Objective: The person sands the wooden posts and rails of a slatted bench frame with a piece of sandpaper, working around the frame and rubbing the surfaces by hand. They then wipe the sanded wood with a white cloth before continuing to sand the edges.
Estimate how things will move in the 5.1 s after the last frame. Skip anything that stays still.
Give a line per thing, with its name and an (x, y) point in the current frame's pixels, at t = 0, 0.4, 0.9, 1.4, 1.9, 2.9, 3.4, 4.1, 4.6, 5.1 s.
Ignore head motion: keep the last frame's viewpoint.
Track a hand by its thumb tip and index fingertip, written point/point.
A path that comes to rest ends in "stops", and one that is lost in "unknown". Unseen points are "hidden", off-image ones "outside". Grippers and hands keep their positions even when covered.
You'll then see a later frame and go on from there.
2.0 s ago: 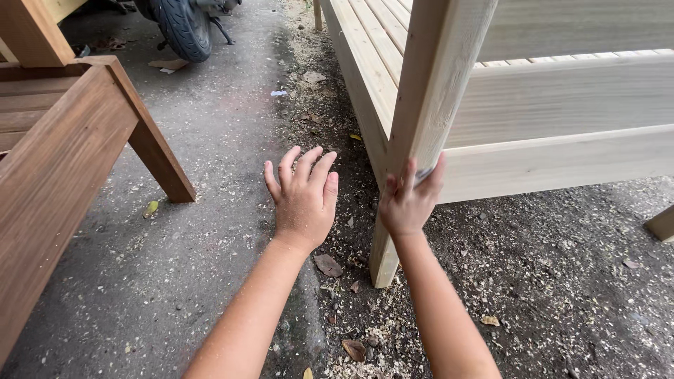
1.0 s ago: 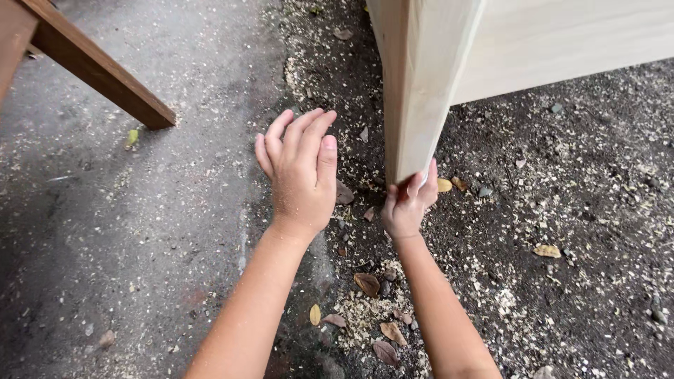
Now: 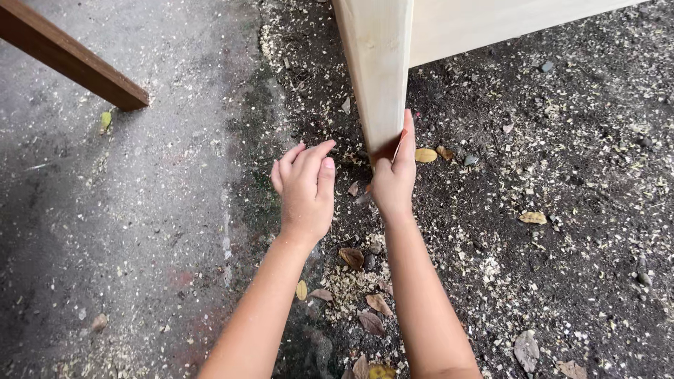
orange sandpaper sheet with white backing: (394, 146) (347, 181) (380, 154) (389, 170) (376, 167) (355, 131) (353, 127) (346, 120) (350, 135) (351, 140)
left hand: (328, 164)/(330, 146) (327, 180)/(331, 166) (300, 187)/(304, 174) (315, 196)/(317, 185) (357, 159)/(374, 161) (348, 126)/(365, 114) (350, 121)/(365, 106) (339, 121)/(360, 106) (351, 119)/(367, 101) (350, 131)/(372, 118)
right hand: (384, 167)/(404, 126) (370, 170)/(411, 145) (368, 165)/(415, 150) (373, 179)/(420, 158) (385, 163)/(397, 145) (361, 113)/(399, 64) unknown

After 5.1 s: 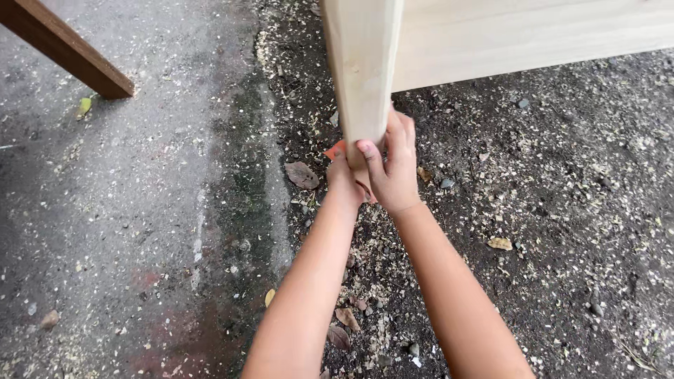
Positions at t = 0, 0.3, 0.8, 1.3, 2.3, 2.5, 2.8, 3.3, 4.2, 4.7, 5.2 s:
orange sandpaper sheet with white backing: (336, 152) (333, 148) (333, 158) (326, 149) (336, 167) (321, 135) (332, 152) (328, 109) outside hidden hidden
left hand: (336, 143)/(358, 133) (331, 150)/(355, 142) (333, 158)/(355, 152) (326, 154)/(353, 147) (339, 167)/(353, 162) (324, 143)/(350, 140) (338, 147)/(355, 146) (325, 111)/(356, 113) outside unknown
right hand: (361, 142)/(383, 104) (367, 156)/(374, 124) (370, 170)/(375, 141) (369, 170)/(376, 140) (367, 167)/(375, 141) (370, 170)/(378, 142) (369, 169)/(376, 142) (372, 167)/(374, 151) outside unknown

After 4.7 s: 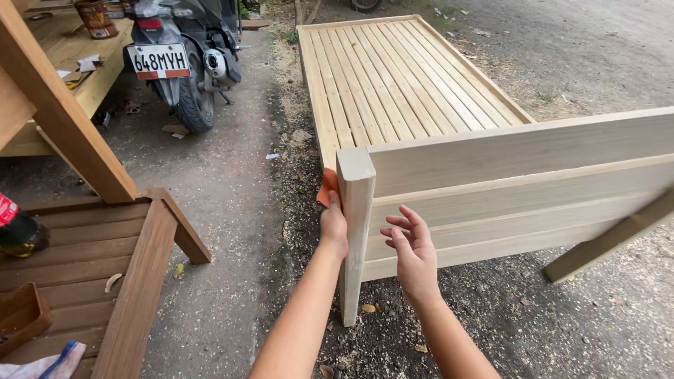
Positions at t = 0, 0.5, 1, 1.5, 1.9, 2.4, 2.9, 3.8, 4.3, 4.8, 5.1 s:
orange sandpaper sheet with white backing: (327, 187) (368, 155) (349, 174) (340, 176) (354, 181) (416, 191) (433, 199) (466, 216) (469, 223) (469, 226) (439, 241)
left hand: (331, 183)/(347, 179) (358, 172)/(360, 170) (346, 175)/(350, 190) (338, 177)/(353, 192) (352, 180)/(357, 201) (415, 192)/(414, 212) (462, 193)/(468, 194) (471, 209)/(486, 214) (477, 218)/(497, 220) (466, 220)/(493, 239) (414, 246)/(460, 265)
right hand: (394, 228)/(400, 205) (397, 174)/(418, 151) (391, 171)/(416, 172) (386, 171)/(408, 174) (384, 176)/(403, 180) (414, 179)/(440, 160) (472, 189)/(490, 198) (456, 223)/(457, 231) (453, 199)/(469, 219) (390, 178)/(464, 212) (387, 208)/(437, 246)

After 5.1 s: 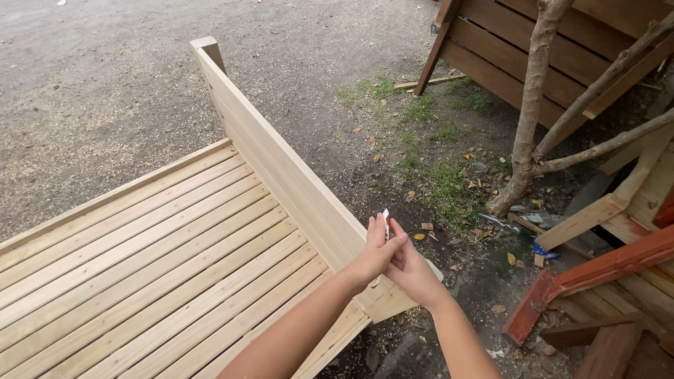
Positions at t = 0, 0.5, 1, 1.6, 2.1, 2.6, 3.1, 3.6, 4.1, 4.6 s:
orange sandpaper sheet with white backing: (385, 222) (422, 264) (424, 267) (418, 316) (442, 291) (441, 309) (429, 316) (438, 311) (407, 317) hidden
left hand: (402, 234)/(380, 212) (378, 236)/(368, 233) (382, 233)/(372, 231) (392, 232)/(383, 238) stops
right hand: (380, 264)/(391, 222) (406, 285)/(431, 254) (426, 304)/(433, 259) (425, 293)/(454, 275) (424, 289)/(455, 280) (417, 303)/(437, 276) (425, 311)/(456, 289) (437, 316)/(439, 295) (399, 317)/(424, 301) (399, 312)/(414, 294)

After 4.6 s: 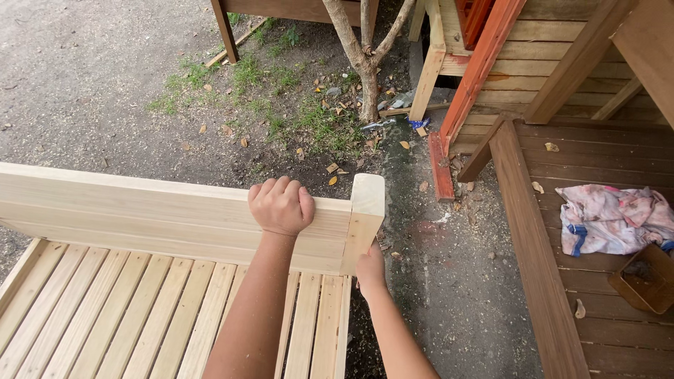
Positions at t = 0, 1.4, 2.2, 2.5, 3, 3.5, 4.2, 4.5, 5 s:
left hand: (302, 187)/(298, 196) (298, 185)/(293, 191) (295, 193)/(291, 185) (296, 200)/(288, 181) (296, 198)/(289, 178) (298, 198)/(289, 177) (300, 191)/(292, 171) (304, 188)/(294, 168) (308, 184)/(299, 161)
right hand: (363, 248)/(363, 224) (359, 233)/(387, 188) (353, 252)/(354, 225) (370, 240)/(381, 199) (363, 244)/(370, 210) (363, 242)/(376, 210) (357, 244)/(370, 210) (360, 229)/(384, 201) (366, 230)/(384, 201)

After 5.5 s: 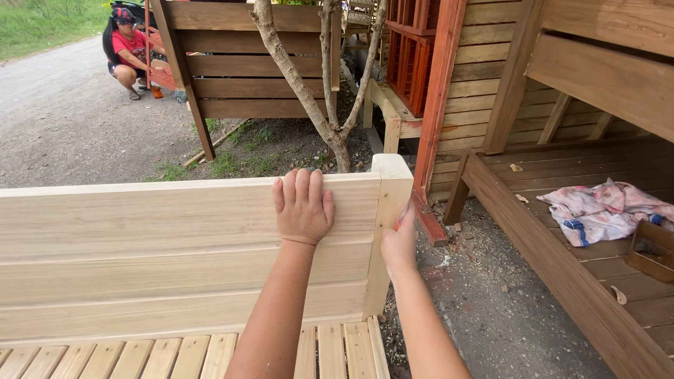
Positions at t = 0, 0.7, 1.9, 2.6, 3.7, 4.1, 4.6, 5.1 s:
orange sandpaper sheet with white backing: (401, 219) hidden (418, 207) (391, 242) (419, 162) (402, 192) stops
left hand: (328, 191)/(316, 171) (331, 191)/(319, 171) (332, 191)/(320, 168) (332, 191)/(320, 168) (324, 198)/(313, 177) (316, 206)/(305, 186) unknown
right hand: (387, 232)/(402, 202) (383, 267)/(396, 235) (384, 243)/(412, 208) (367, 252)/(391, 228) (402, 194)/(414, 173) (393, 231)/(394, 200) (387, 246)/(394, 202) (389, 238)/(399, 191)

